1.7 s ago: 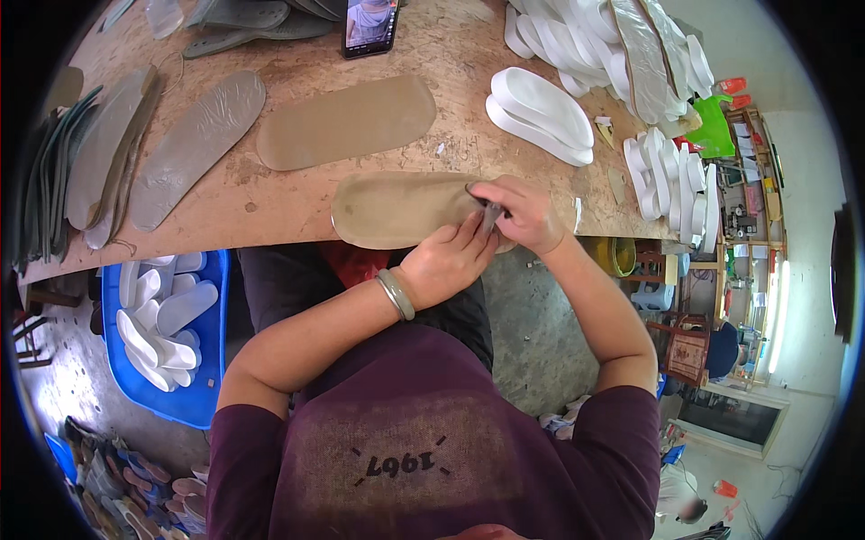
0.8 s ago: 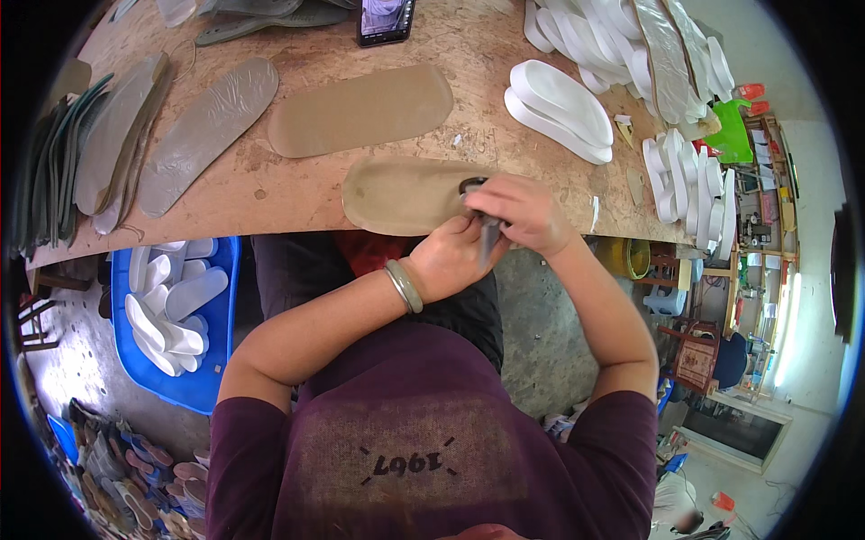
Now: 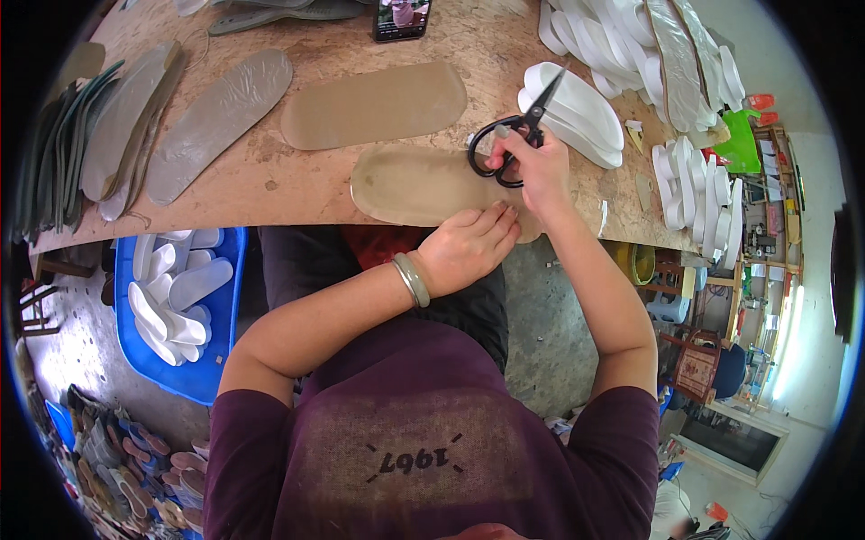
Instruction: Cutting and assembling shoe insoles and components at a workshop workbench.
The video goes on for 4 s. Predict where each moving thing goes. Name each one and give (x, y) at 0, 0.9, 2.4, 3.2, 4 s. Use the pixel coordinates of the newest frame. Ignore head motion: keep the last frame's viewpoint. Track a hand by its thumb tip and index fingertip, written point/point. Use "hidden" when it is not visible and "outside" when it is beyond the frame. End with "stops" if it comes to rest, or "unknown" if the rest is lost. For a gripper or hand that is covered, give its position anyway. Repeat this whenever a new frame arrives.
black-handled scissors: (524, 124) (426, 156) (616, 168) (496, 181) (524, 140)
white sole with tan covering: (443, 188) (431, 191) (448, 188) (463, 186) (471, 178)
left hand: (493, 249)/(513, 224) (489, 252)/(507, 229) (423, 168)/(419, 139) (495, 267)/(502, 200) (497, 259)/(502, 194)
right hand: (498, 138)/(495, 123) (438, 167)/(417, 160) (604, 163)/(607, 141) (503, 179)/(482, 162) (523, 139)/(523, 118)

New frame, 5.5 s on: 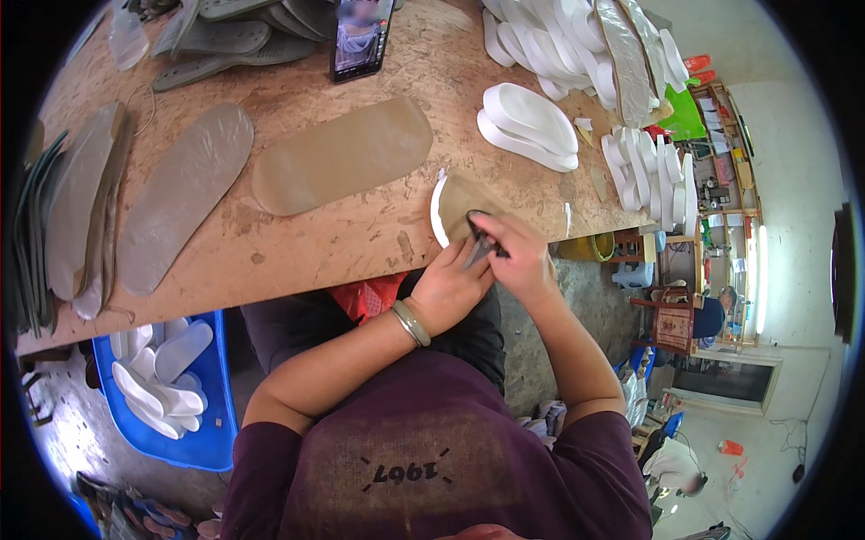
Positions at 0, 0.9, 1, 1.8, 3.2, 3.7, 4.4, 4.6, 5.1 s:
black-handled scissors: (481, 243) (512, 161) (530, 154) (475, 199) (520, 183) (538, 173) (520, 176) (535, 183) (529, 192)
white sole with tan covering: (470, 216) (481, 222) (486, 222) (484, 228) (476, 217) (499, 244) (456, 243) (453, 243) (422, 242)
left hand: (480, 282)/(492, 259) (482, 279)/(498, 254) (484, 277)/(497, 252) (477, 279)/(495, 256) (474, 267)/(491, 250) (471, 245)/(465, 213) (461, 163)/(448, 160) (459, 164)/(447, 162) (460, 160)/(451, 153)
right hand: (490, 248)/(478, 216) (493, 187)/(488, 171) (510, 166)/(510, 159) (482, 200)/(475, 187) (491, 182)/(492, 170) (519, 177)/(525, 153) (490, 178)/(495, 156) (497, 173)/(502, 154) (476, 168)/(474, 163)

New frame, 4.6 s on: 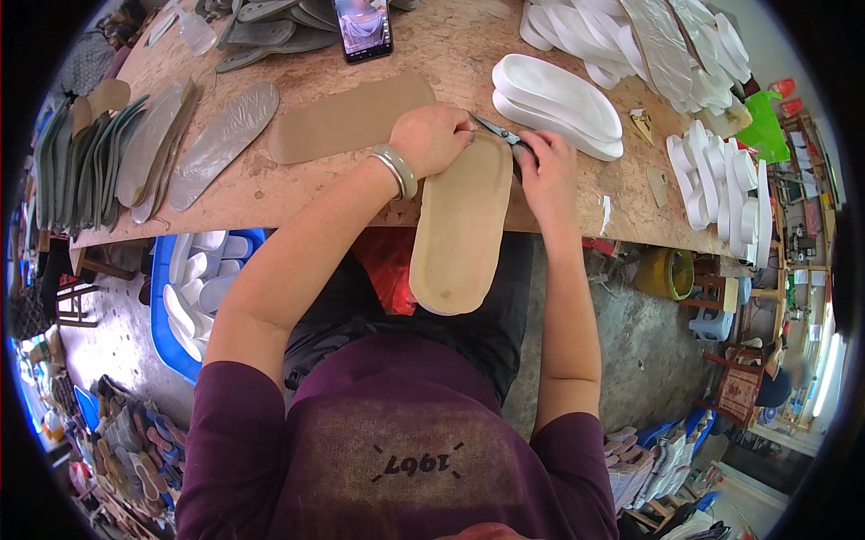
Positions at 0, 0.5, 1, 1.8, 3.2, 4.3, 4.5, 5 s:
white sole with tan covering: (461, 220) (429, 215) (422, 175) (411, 175) (430, 183) (421, 185) (420, 190) (475, 239)
tan insole sheet: (350, 119) (350, 119) (350, 119) (350, 119) (350, 119) (350, 119) (350, 119) (497, 147)
left hand: (467, 137)/(459, 137) (465, 132)/(463, 128) (336, 150)/(327, 142) (345, 143)/(345, 146) (350, 145)/(341, 138) (354, 216)/(333, 177) (393, 241)/(397, 235) (468, 272)/(471, 236)
right hand: (516, 151)/(521, 131) (489, 144)/(491, 141) (510, 185)/(516, 162) (407, 150)/(421, 145) (422, 113)/(413, 103) (473, 268)/(461, 260) (470, 275)/(460, 271) (490, 295)/(504, 260)

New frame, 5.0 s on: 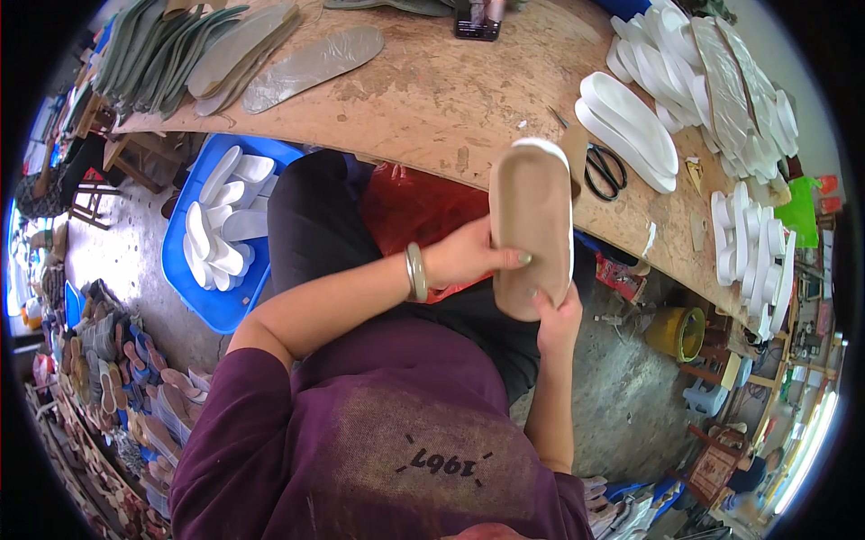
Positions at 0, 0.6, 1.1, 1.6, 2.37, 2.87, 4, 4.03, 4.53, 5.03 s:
white sole with tan covering: (531, 229) (545, 233) (624, 262) (605, 201) (487, 243) (467, 252) hidden hidden hidden hidden
tan insole sheet: (573, 151) (566, 147) (477, 119) (405, 112) (391, 98) stops
red plastic bag: (422, 216) (422, 216) (422, 216) (422, 216) (451, 271) hidden (444, 308) (444, 306) (450, 270) (453, 259)
left hand: (524, 253)/(530, 225) (546, 132)/(565, 141) (488, 90)/(505, 74) (377, 90)/(376, 75) (443, 241)/(442, 234) unknown
right hand: (530, 288)/(549, 262) (536, 287)/(539, 251) (596, 297)/(598, 265) (582, 264)/(586, 227) (511, 228)/(520, 210) (481, 234)/(488, 223) (501, 271)/(513, 247) (502, 271)/(514, 247) (497, 249)/(511, 224) (508, 254)/(526, 228)

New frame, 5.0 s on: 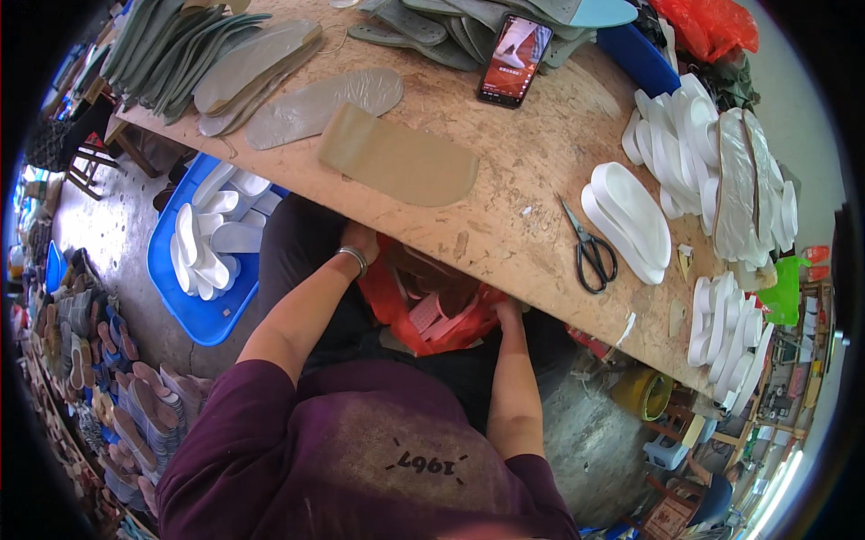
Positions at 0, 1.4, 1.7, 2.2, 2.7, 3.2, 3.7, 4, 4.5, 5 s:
tan insole sheet: (399, 159) (399, 159) (399, 159) (399, 159) (399, 159) (399, 159) (404, 157) (458, 168) (457, 227) (469, 231)
white foam sole: (630, 216) (630, 216) (630, 216) (630, 216) (630, 216) (630, 216) (630, 216) (630, 216) (630, 216) (644, 178)
red plastic bag: (432, 308) (426, 315) (416, 314) (418, 283) (422, 278) (424, 312) stops
left hand: (369, 238)/(374, 215) (387, 248)/(392, 231) (385, 257)/(392, 240) (401, 290)/(395, 252) (380, 293)/(380, 284) (369, 253)/(372, 238) (351, 131)/(367, 105) (401, 119)/(431, 100) (371, 204)/(404, 205) (459, 281)/(479, 250)
right hand: (486, 303)/(508, 279) (494, 330)/(498, 314) (485, 326)/(495, 310) (450, 308)/(444, 296) (462, 314)/(465, 305) (386, 216)/(399, 174) (371, 159)/(374, 122) (509, 211)/(510, 197) (557, 282)/(554, 261) (626, 195)/(650, 171)

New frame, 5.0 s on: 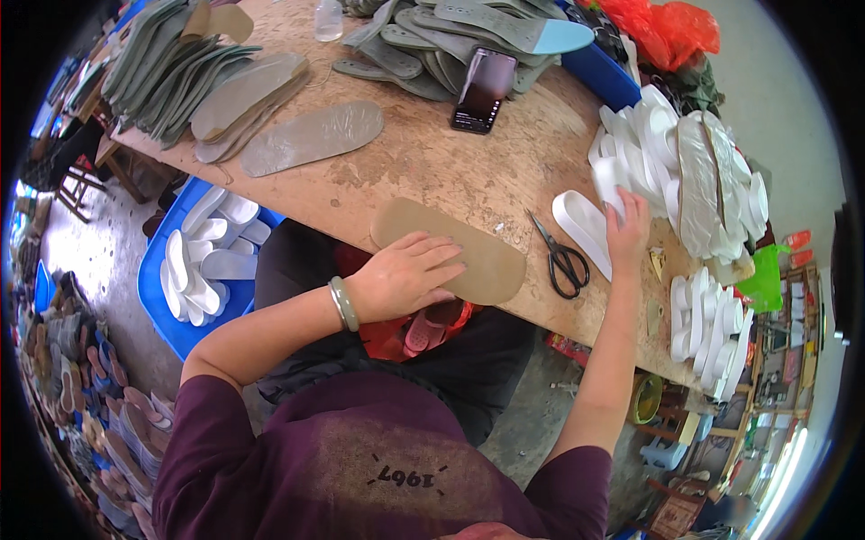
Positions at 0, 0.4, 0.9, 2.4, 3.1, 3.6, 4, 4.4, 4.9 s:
tan insole sheet: (453, 251) (449, 242) (447, 255) (447, 255) (439, 260) (448, 252) (449, 254) (447, 256) (425, 244)
white foam sole: (614, 193) (608, 202) (585, 210) (532, 297) (502, 212) (517, 205) (514, 206) (509, 212) (528, 219)
left hand: (445, 295)/(462, 266) (484, 302)/(497, 278) (475, 295)/(471, 207) (362, 270)/(364, 224) (438, 308)/(461, 262) (420, 265)/(420, 212) (437, 242)/(437, 232) (433, 242)/(430, 232) (339, 258)/(345, 246)
right hand: (598, 211)/(619, 186) (599, 223)/(617, 201) (619, 259)/(626, 224) (591, 321)/(589, 293) (551, 257)/(548, 233) (557, 261)/(554, 237) (557, 262)/(554, 238) (555, 265)/(553, 240) (560, 270)/(556, 242)

